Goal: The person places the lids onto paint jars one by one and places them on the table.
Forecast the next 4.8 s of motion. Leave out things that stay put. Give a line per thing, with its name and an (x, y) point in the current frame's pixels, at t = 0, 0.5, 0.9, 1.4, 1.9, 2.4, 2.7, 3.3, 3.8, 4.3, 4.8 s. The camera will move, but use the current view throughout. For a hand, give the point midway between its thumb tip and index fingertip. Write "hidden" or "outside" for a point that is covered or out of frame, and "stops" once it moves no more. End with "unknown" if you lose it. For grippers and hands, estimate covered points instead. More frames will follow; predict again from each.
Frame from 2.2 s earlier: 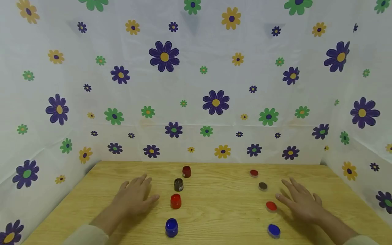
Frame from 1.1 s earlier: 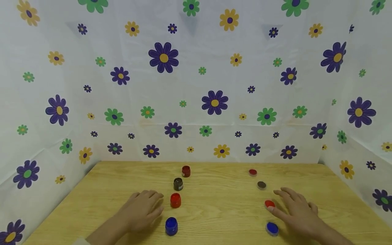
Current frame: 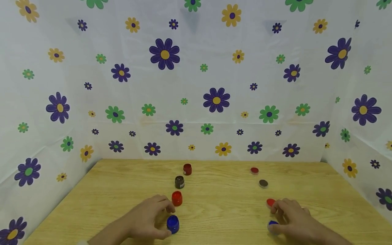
blue paint jar: (173, 225) (173, 225) (173, 224) (174, 225) (174, 225) (176, 223) (181, 221) (193, 225) (198, 227) (211, 227) (212, 226)
blue jar lid: (273, 227) (273, 227) (274, 227) (275, 222) (275, 220) (272, 219) (266, 220) (253, 219) (235, 223) (222, 214) (226, 214)
left hand: (169, 216) (169, 220) (169, 220) (170, 221) (171, 222) (173, 219) (177, 218) (186, 222) (192, 225) (202, 225) (204, 223)
right hand: (259, 214) (263, 223) (261, 223) (261, 218) (261, 216) (259, 215) (255, 216) (243, 216) (226, 218) (213, 211) (216, 209)

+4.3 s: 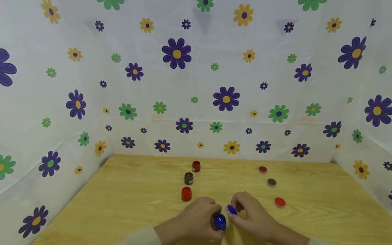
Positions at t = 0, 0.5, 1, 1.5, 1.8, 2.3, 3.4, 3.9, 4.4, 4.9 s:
blue jar lid: (232, 210) (235, 210) (234, 213) (231, 215) (229, 218) stops
right hand: (222, 206) (225, 205) (225, 209) (222, 212) (221, 214) (219, 215) (218, 212) (219, 213) (220, 213) (219, 216)

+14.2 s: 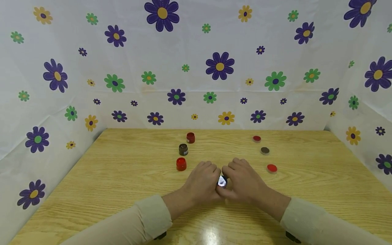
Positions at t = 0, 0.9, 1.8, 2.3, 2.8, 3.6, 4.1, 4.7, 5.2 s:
blue paint jar: (219, 184) (218, 186) (219, 186) (230, 186) (245, 187) (280, 184) (297, 174) (304, 164) (304, 164)
blue jar lid: (222, 181) (221, 183) (221, 182) (231, 182) (247, 183) (282, 180) (299, 170) (306, 160) (306, 160)
left hand: (213, 182) (212, 183) (211, 186) (204, 186) (188, 184) (173, 181) (168, 175) (169, 170) (171, 169)
right hand: (214, 180) (215, 182) (215, 181) (224, 181) (240, 182) (271, 181) (287, 171) (293, 157) (277, 157)

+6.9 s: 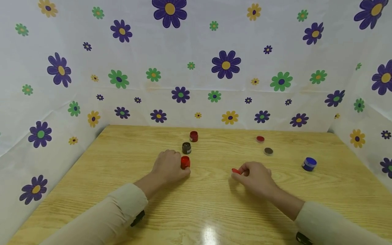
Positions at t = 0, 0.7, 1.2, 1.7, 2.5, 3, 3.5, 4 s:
bright red paint jar: (185, 163) (191, 165) (205, 171) (211, 175) (214, 174) (218, 172) (220, 173) (220, 175)
bright red jar lid: (236, 171) (236, 174) (234, 175) (231, 175) (224, 174) stops
left hand: (177, 165) (185, 167) (196, 171) (203, 174) (205, 174) (210, 173) (214, 173) (215, 172)
right hand: (227, 172) (228, 173) (226, 173) (224, 174) (217, 172) stops

